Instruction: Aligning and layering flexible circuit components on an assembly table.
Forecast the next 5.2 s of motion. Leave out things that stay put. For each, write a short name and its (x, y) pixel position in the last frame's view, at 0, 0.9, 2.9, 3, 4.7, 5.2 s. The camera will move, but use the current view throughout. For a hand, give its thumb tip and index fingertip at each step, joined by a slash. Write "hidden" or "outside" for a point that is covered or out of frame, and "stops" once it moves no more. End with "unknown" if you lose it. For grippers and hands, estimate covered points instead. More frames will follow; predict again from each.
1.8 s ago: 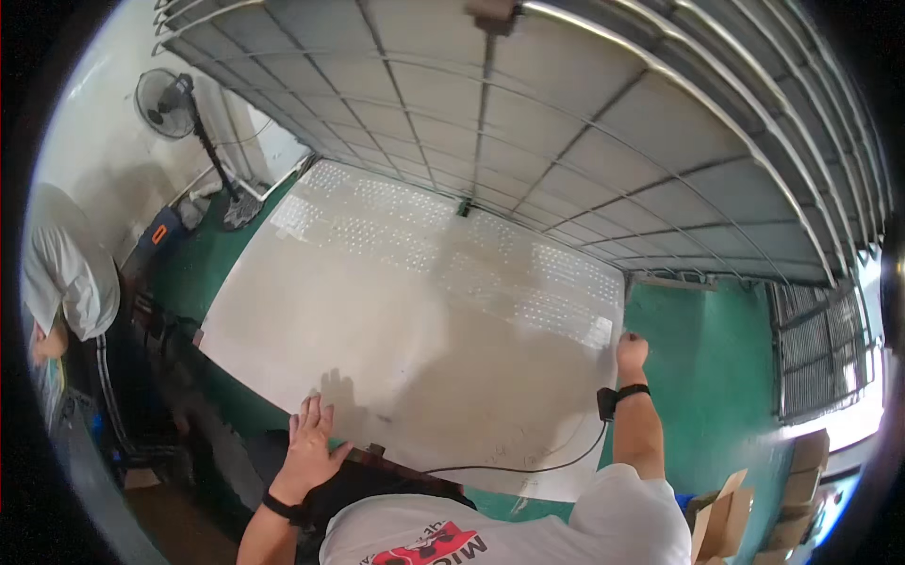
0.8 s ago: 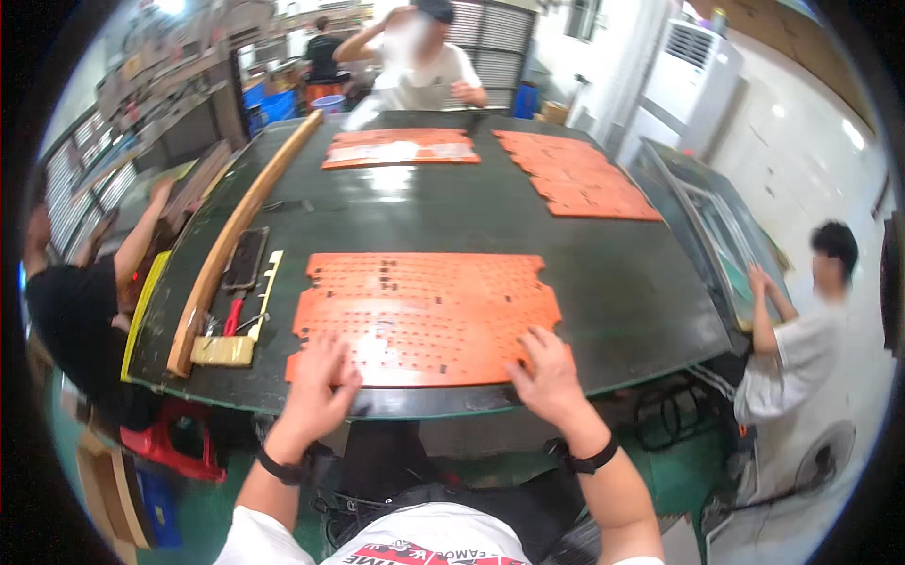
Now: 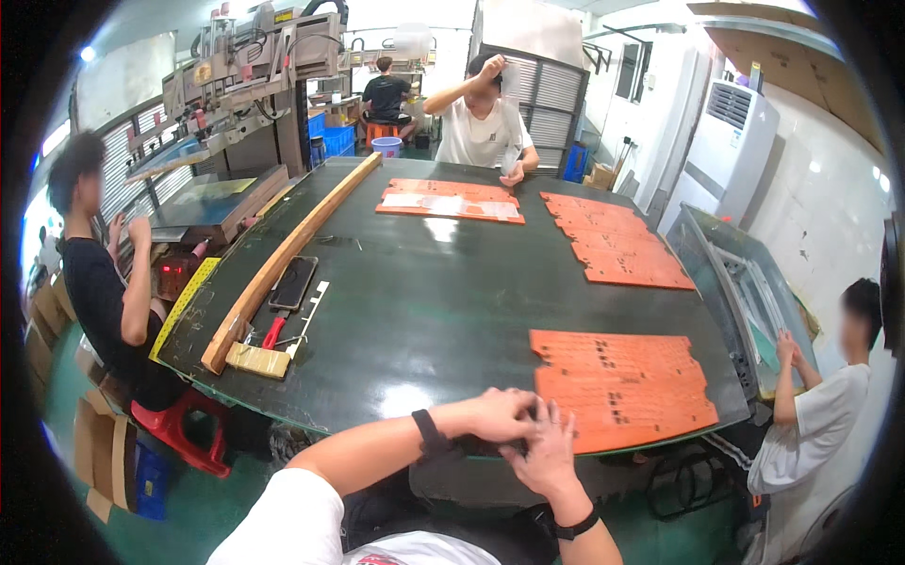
orange perforated jig board: (622, 388) (691, 383) stops
orange perforated jig board: (451, 201) (451, 201) (451, 201) (451, 201) (454, 279) (465, 371)
translucent flexible circuit sheet: (512, 120) (512, 120) (512, 120) (512, 120) (459, 250) (471, 329)
translucent flexible circuit sheet: (450, 206) (450, 206) (450, 206) (450, 206) (453, 293) (461, 395)
left hand: (536, 429)/(530, 405) (431, 306)/(433, 311) (435, 320)/(431, 321) (434, 320)/(429, 320) unknown
right hand: (504, 448)/(528, 406) (593, 400)/(610, 383) (589, 405)/(604, 392) (588, 404)/(602, 391) (537, 325)/(553, 304) (569, 442)/(589, 408)

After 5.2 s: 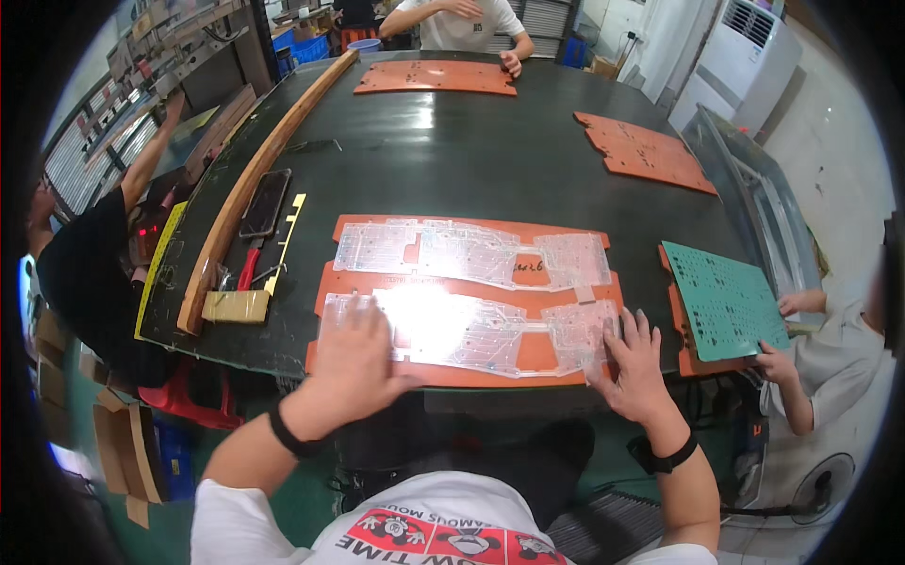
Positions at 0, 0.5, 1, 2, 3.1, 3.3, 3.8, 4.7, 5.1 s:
left hand: (425, 382)/(387, 309) (487, 410)/(465, 333) (551, 374)/(528, 307) (439, 362)/(424, 304) (407, 287)/(380, 233) (407, 285)/(378, 232) (396, 292)/(369, 238) (405, 311)/(385, 268) (591, 378)/(569, 316)
right hand: (589, 375)/(610, 334) (510, 353)/(527, 300) (562, 341)/(598, 293) (476, 362)/(493, 304) (454, 277)/(482, 228) (399, 267)/(422, 221) (488, 283)/(504, 233) (571, 311)/(601, 267) (574, 334)/(602, 290)

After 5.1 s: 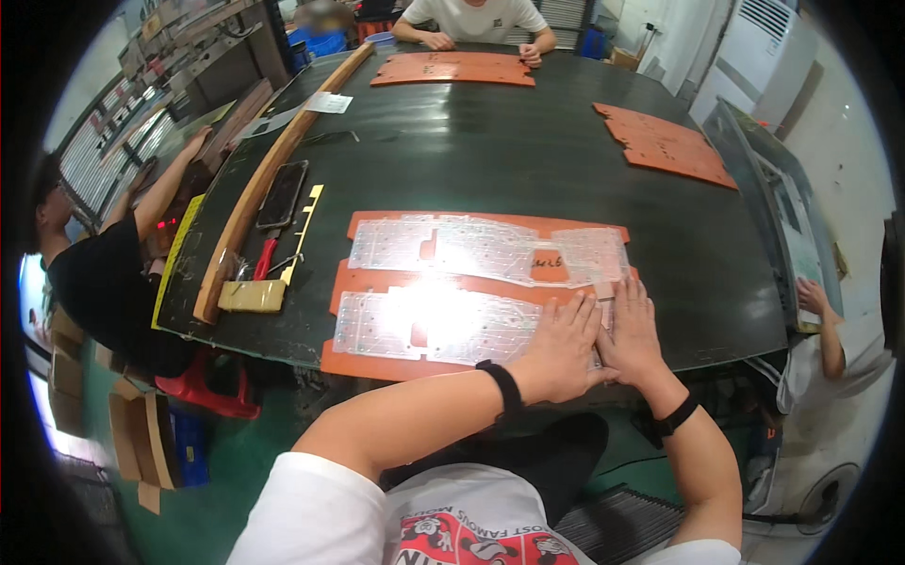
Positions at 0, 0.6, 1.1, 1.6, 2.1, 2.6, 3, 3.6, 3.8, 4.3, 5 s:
translucent flexible circuit sheet: (485, 247) (485, 247) (485, 247) (464, 249) (657, 202) (784, 192) (810, 413) outside outside outside hidden
left hand: (608, 372)/(589, 307) (388, 341)/(361, 287) (610, 549)/(650, 528) (579, 553)/(587, 548) (586, 559)/(615, 547) (659, 494)/(640, 524) (694, 495)/(710, 458) (643, 548)/(673, 543) (622, 542)/(650, 540) (584, 512)/(613, 501) (610, 519)/(634, 515)
right hand: (594, 326)/(623, 283) (621, 299)/(637, 272) (336, 221)/(364, 220) (392, 230)/(409, 222) (682, 102)/(689, 103) unknown

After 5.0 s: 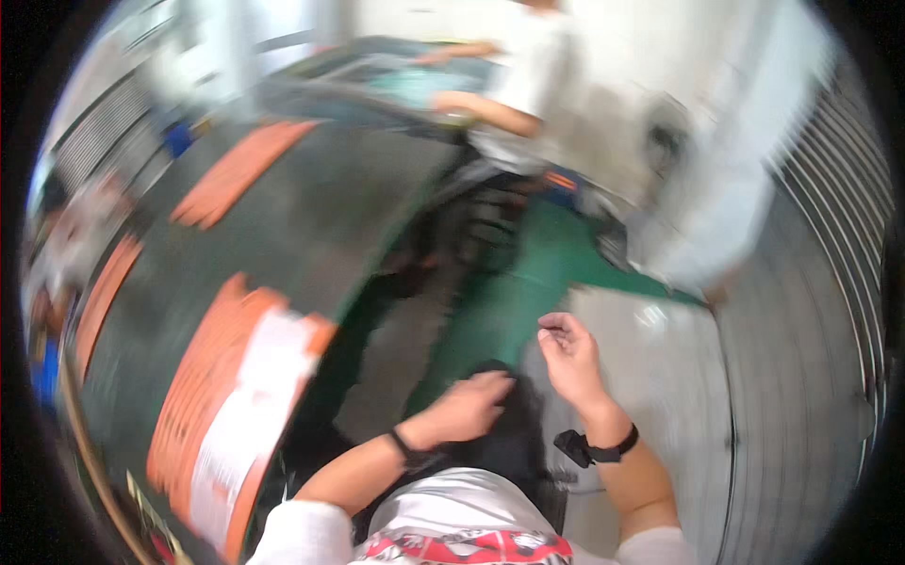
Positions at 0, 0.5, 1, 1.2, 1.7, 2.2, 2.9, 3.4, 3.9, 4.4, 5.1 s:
orange perforated jig board: (238, 410) (238, 410) (238, 410) (238, 410) (238, 410) (238, 410) (238, 410) (238, 410) (238, 410) (238, 410) (247, 369)
translucent flexible circuit sheet: (254, 417) (254, 417) (265, 409) (255, 293) (350, 136) (615, 328) (596, 521) (605, 512) (614, 511) hidden hidden
left hand: (495, 410)/(507, 384) (469, 444)/(497, 424) (457, 424)/(484, 402) (481, 388)/(515, 350) (437, 273)/(425, 245) (544, 355)/(546, 304) (580, 459)/(600, 449) (549, 434)/(573, 418) (542, 431)/(567, 416) (518, 385)/(537, 356) (239, 463)/(209, 464)
right hand: (539, 337)/(539, 328) (218, 537)/(227, 516) (179, 456)/(192, 447) (147, 274)/(164, 265) outside (768, 327)/(761, 331) outside outside outside (628, 333)/(621, 340) (287, 389)/(273, 374)

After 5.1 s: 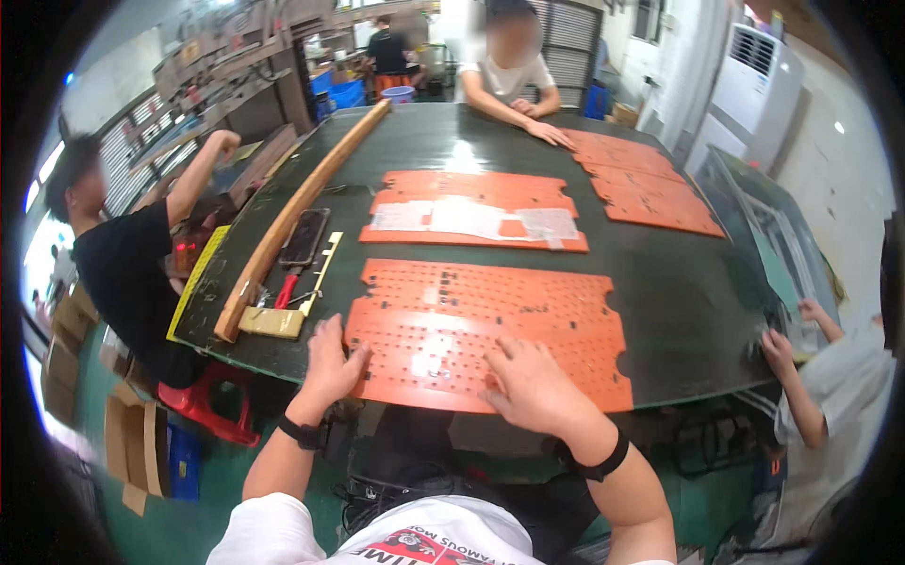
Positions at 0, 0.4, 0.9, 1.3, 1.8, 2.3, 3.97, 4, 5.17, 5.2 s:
orange perforated jig board: (485, 333) (616, 322) (717, 319) (717, 319) (717, 319) (717, 319) hidden hidden hidden hidden
orange perforated jig board: (474, 209) (474, 209) (471, 207) (476, 234) (487, 330) stops
translucent flexible circuit sheet: (474, 220) (474, 220) (470, 222) (473, 251) (481, 357) stops
translucent flexible circuit sheet: hidden hidden (267, 250) (267, 250) (267, 250) (267, 250) (267, 250) (267, 250) (293, 204) (293, 203)
left hand: (368, 352)/(348, 317) (490, 342)/(489, 315) (434, 239)/(407, 213) (426, 277)/(396, 238) (454, 402)/(428, 339) (486, 424)/(475, 358) (388, 368)/(381, 323) (388, 370)/(380, 325) (276, 204)/(281, 190) (274, 191)/(281, 176)
right hand: (490, 392)/(498, 368) (490, 370)/(502, 341) (543, 244)/(559, 219) (548, 282)/(569, 256) (575, 398)/(599, 359) (510, 377)/(515, 348) (539, 395)/(576, 347) (547, 396)/(585, 349) (603, 360)/(626, 330) (603, 356)/(626, 326)

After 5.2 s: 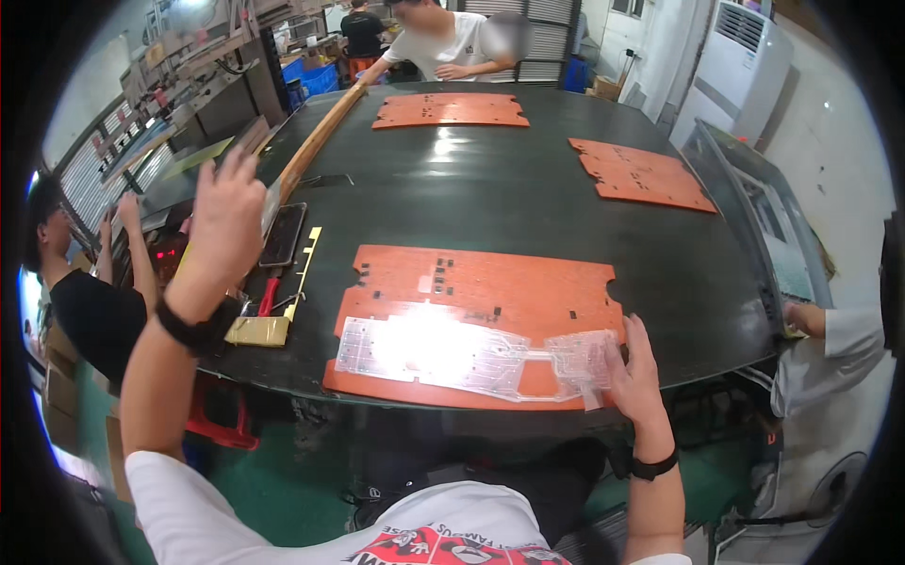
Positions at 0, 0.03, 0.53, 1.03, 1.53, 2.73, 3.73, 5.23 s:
translucent flexible circuit sheet: (269, 212) (267, 212) (592, 128) (500, 245) (493, 287) (498, 292) (490, 289) (490, 289)
left hand: (250, 213)/(255, 197) (246, 201)/(252, 184) outside (329, 217)/(332, 218) (369, 276)/(365, 282) (410, 317)/(388, 270) (479, 331)/(462, 280) (425, 296)/(412, 255)
right hand: (603, 354)/(625, 320) (604, 350)/(626, 317) (558, 301)/(536, 304) (676, 274)/(667, 278) (631, 272)/(624, 278) (613, 281)/(618, 283) (582, 320)/(592, 292) (459, 308)/(481, 261)

